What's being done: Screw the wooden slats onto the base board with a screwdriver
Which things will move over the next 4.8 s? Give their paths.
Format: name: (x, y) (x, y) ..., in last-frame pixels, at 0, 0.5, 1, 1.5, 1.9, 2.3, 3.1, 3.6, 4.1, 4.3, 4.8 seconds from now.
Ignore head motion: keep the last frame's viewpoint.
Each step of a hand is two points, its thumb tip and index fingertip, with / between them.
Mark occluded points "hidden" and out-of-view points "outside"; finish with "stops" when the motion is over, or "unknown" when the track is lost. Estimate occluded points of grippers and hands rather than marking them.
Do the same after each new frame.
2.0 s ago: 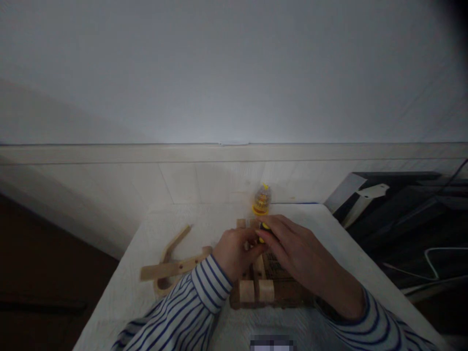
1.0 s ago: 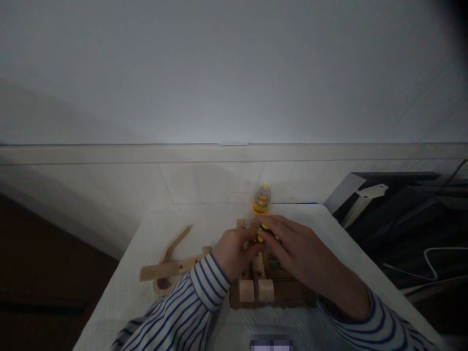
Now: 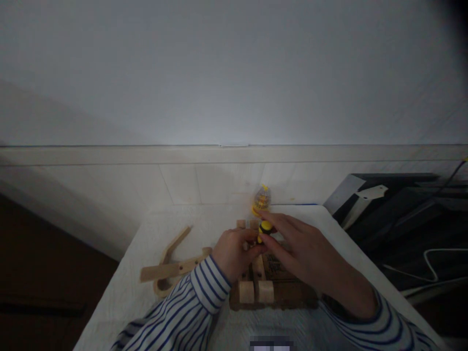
right hand: (266, 238)/(256, 217) (270, 239)/(255, 223) (264, 239)/(255, 226) (264, 238)/(256, 226) (264, 240)/(254, 219) (265, 239)/(253, 224) stops

